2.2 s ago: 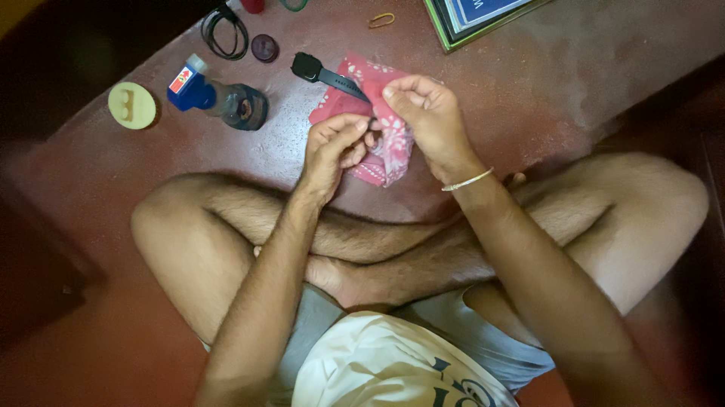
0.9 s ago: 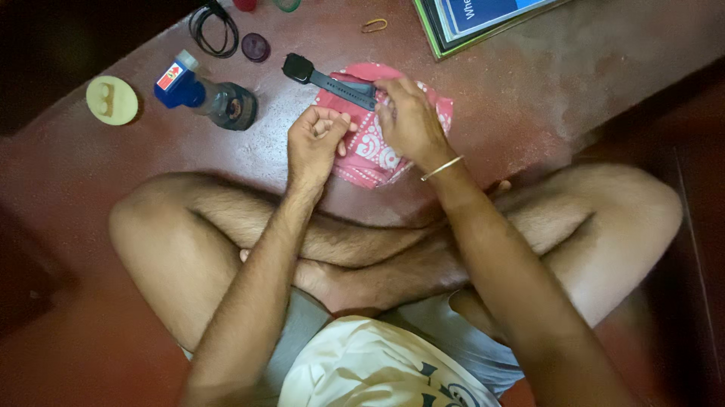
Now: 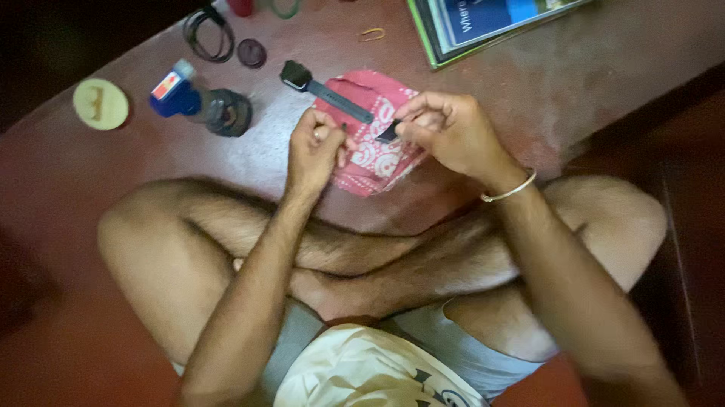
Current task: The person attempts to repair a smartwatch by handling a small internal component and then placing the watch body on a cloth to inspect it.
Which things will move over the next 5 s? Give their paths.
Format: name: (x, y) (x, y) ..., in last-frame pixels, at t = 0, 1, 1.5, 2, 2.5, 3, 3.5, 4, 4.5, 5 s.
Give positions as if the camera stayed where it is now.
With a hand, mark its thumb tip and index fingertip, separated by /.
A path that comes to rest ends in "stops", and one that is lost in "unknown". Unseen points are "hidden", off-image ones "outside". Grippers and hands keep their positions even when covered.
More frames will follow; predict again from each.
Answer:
detached dark watch strap: (389, 132) (363, 116) (377, 135) (374, 139) (380, 142) (363, 120) (353, 122) (341, 122) (334, 122) (332, 126)
left hand: (340, 134)/(335, 127) (350, 125)/(354, 103) (351, 128)/(355, 103) (354, 131)/(359, 111) (359, 137)/(364, 112) (351, 126)/(354, 106) (354, 131)/(354, 110) (359, 138)/(362, 117) (357, 135)/(357, 113) (362, 140)/(362, 117)
right hand: (407, 121)/(406, 110) (376, 118)/(377, 106) (373, 122)/(371, 106) (369, 128)/(369, 114) (371, 128)/(375, 114) (376, 123)/(373, 126) (371, 124)/(363, 125) (369, 131)/(363, 131) (373, 123)/(367, 132) (367, 127)/(363, 134)

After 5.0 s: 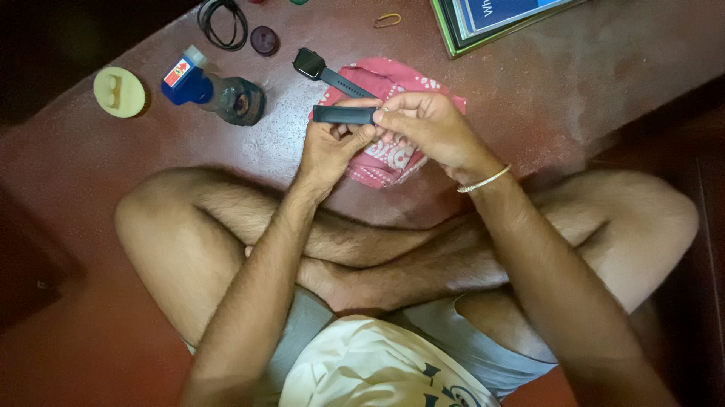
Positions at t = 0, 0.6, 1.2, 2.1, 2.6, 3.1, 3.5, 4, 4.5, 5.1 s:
pink patterned cloth: (384, 133) (384, 133) (384, 133) (387, 122) (373, 114) (375, 114) (374, 113) (369, 116) stops
detached dark watch strap: (344, 114) (363, 92) (388, 89) (388, 89) hidden hidden hidden hidden hidden hidden
left hand: (375, 129)/(376, 105) (356, 113)/(349, 87) (341, 125)/(334, 121) (348, 136)/(344, 128) (356, 134)/(351, 127) (361, 142)/(358, 135) (359, 144)/(359, 133) (349, 128)/(348, 115) (366, 139)/(353, 114) (360, 134)/(368, 130)
right hand: (381, 116)/(376, 123) (394, 107)/(391, 113) (424, 96)/(425, 85) (444, 99)/(460, 100) (380, 123)/(363, 109) (380, 124)/(372, 123) (367, 137)/(363, 130) (363, 128)/(371, 124) (368, 125)/(377, 118) (373, 108)/(379, 112)

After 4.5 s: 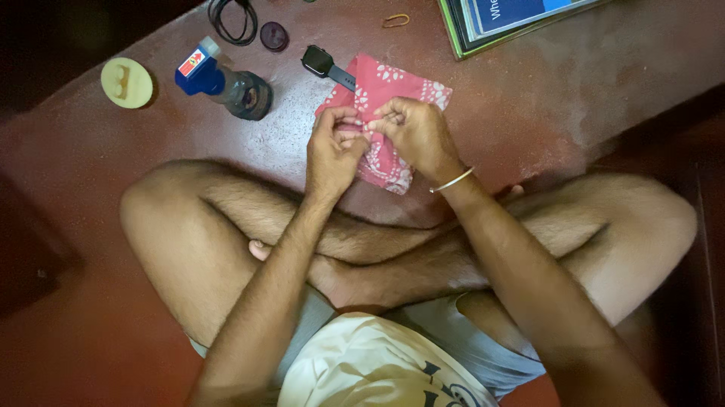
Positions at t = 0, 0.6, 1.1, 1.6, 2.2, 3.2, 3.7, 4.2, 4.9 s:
pink patterned cloth: (379, 116) (379, 120) (379, 117) (378, 116) (378, 113) (382, 120) (382, 121) (380, 121) (370, 132)
left hand: (367, 140)/(355, 115) (362, 135)/(369, 131) (370, 139)/(366, 126) (376, 135)/(371, 118) (365, 127)/(361, 125) (373, 125)/(361, 129) (361, 124)/(362, 116) (360, 122)/(355, 116) (377, 194)/(367, 202)
right hand: (371, 126)/(380, 120) (377, 110)/(382, 114) (372, 131)/(367, 113) (372, 129)/(376, 116) (373, 135)/(378, 123) (376, 135)/(374, 125) (371, 131)/(377, 123) (364, 138)/(376, 120) (376, 120)/(375, 112)

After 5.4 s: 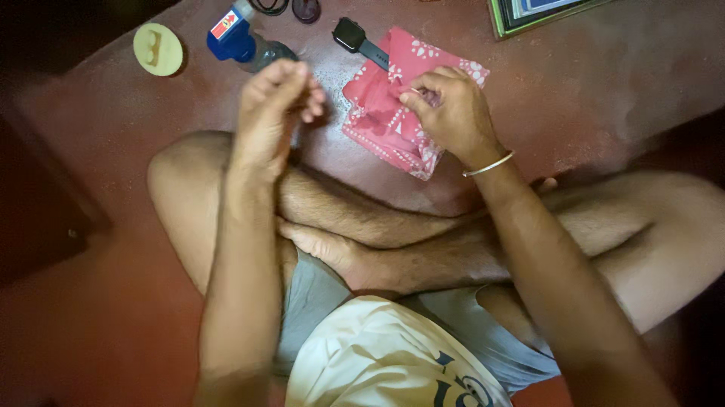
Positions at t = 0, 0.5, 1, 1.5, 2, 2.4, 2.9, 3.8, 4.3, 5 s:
pink patterned cloth: (397, 104) (403, 100) (406, 97) (409, 97) (407, 96) (401, 105) (395, 100) (394, 91) (405, 92) (401, 94)
left hand: (305, 70)/(310, 82) (392, 107)/(385, 110) (393, 103)/(394, 107) (398, 107)/(391, 87) (392, 127)/(382, 108) (185, 125)/(168, 129) (299, 184)/(289, 174) (364, 104)/(374, 88) (383, 126)/(383, 115) (389, 102)/(383, 91)
right hand: (401, 100)/(407, 92) (395, 104)/(408, 96) (408, 94)/(406, 87) (408, 98)/(401, 92) (415, 94)/(416, 92) (412, 96)/(415, 95) (444, 76)/(449, 83) (399, 106)/(399, 108) (428, 75)/(430, 81) (402, 84)/(401, 85)

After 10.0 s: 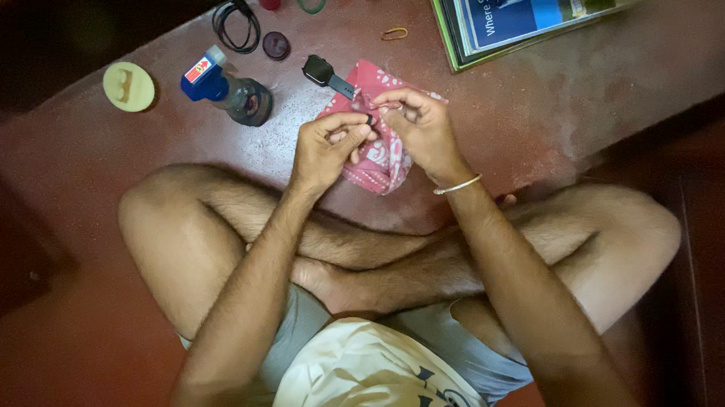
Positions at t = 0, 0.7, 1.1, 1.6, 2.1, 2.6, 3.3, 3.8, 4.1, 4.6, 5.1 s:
left hand: (366, 131)/(370, 121) (363, 127)/(367, 118) (366, 130)/(370, 122) (363, 130)/(365, 125) (370, 136)/(369, 127) (360, 128)/(365, 121) (362, 129)/(366, 119) (354, 119)/(363, 126) (357, 123)/(366, 122) (361, 132)/(367, 139) (357, 131)/(363, 131)
right hand: (383, 114)/(374, 104) (391, 113)/(381, 98) (373, 120)/(369, 110) (375, 116)/(372, 106) (376, 120)/(374, 110) (384, 108)/(382, 99) (375, 122)/(370, 113) (374, 119)/(368, 108) (371, 126)/(369, 113) (373, 130)/(369, 132) (373, 128)/(368, 129)

